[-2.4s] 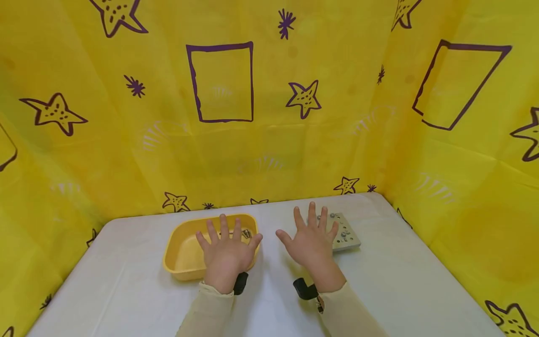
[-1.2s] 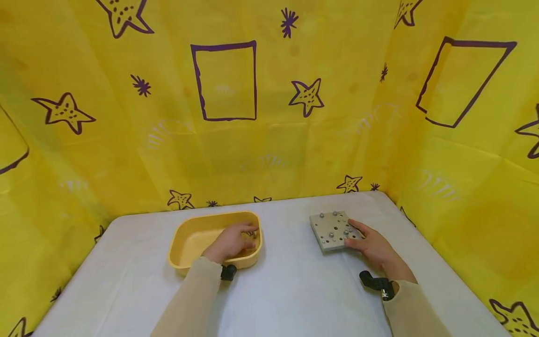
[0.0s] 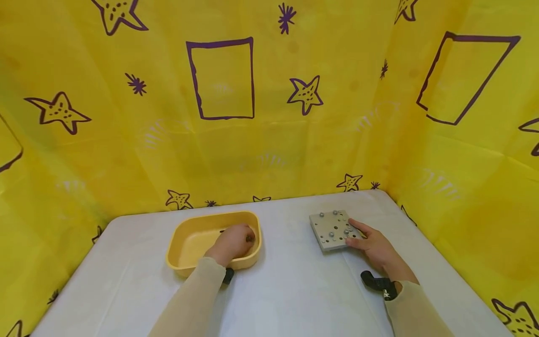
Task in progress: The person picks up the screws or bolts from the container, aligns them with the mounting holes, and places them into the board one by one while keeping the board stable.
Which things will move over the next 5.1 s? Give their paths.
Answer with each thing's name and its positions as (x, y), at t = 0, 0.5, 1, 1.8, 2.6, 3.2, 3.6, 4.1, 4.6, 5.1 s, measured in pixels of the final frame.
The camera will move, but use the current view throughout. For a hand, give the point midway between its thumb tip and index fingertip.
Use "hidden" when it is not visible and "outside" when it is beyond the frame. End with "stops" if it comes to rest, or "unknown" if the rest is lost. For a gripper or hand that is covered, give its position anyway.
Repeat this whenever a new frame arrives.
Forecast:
silver screw: hidden (246, 230) (247, 218) (302, 217) (313, 221) stops
left hand: (249, 244) (247, 234) (244, 215) (299, 211) (310, 220) (306, 221) (273, 221) (248, 237) (250, 246) (250, 245)

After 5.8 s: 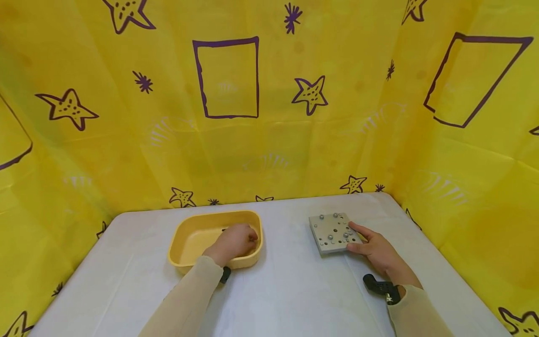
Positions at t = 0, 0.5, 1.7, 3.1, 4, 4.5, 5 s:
silver screw: hidden (250, 229) (299, 225) (326, 238) (324, 241) stops
left hand: (253, 245) (245, 232) (297, 221) (327, 243) (323, 242) (272, 224) (247, 241)

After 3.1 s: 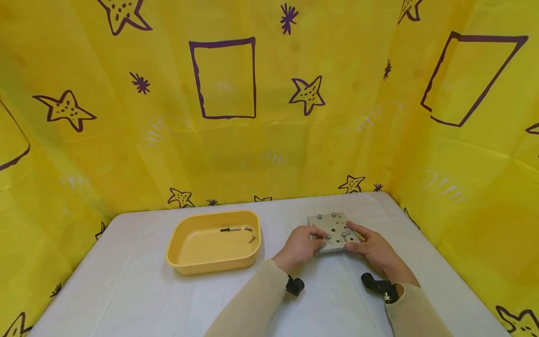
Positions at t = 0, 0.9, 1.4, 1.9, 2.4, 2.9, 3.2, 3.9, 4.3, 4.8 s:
silver screw: (252, 240) (252, 240) (252, 240) (252, 240) hidden hidden hidden (247, 228) (270, 222) (300, 226)
left hand: (324, 242) (320, 241) (270, 224) (245, 241) (248, 243) (245, 245) (246, 242) (245, 229) (268, 223) (300, 229)

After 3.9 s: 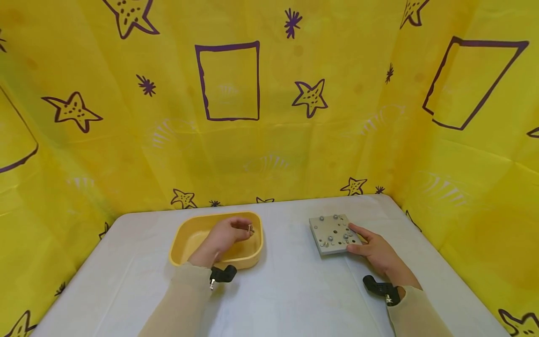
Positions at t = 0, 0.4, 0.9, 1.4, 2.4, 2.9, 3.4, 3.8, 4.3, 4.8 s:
silver screw: (250, 228) (273, 223) (303, 227) (316, 232) (321, 239) (315, 242) stops
left hand: (248, 230) (270, 224) (303, 230) (315, 236) (319, 240) (299, 219) (251, 221) (251, 232) (253, 239) (250, 244)

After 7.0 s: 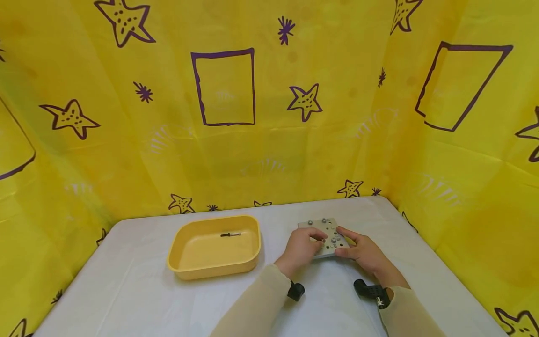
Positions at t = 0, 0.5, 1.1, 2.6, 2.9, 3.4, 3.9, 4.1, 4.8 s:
left hand: (323, 243) (326, 244) (328, 245) (234, 236) (234, 235) (238, 244) (244, 241) (246, 244) (244, 239)

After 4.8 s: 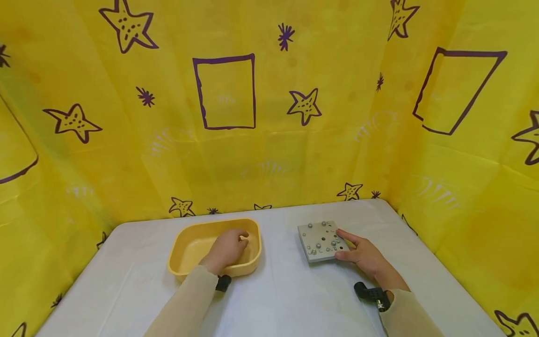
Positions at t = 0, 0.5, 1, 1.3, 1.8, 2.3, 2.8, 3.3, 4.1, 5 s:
silver screw: (244, 238) (256, 226) (288, 224) (313, 225) (335, 235) (340, 240) (341, 244) stops
left hand: (245, 242) (254, 225) (285, 219) (313, 223) (337, 239) (338, 240) (339, 240) (299, 226) (224, 238) (225, 241)

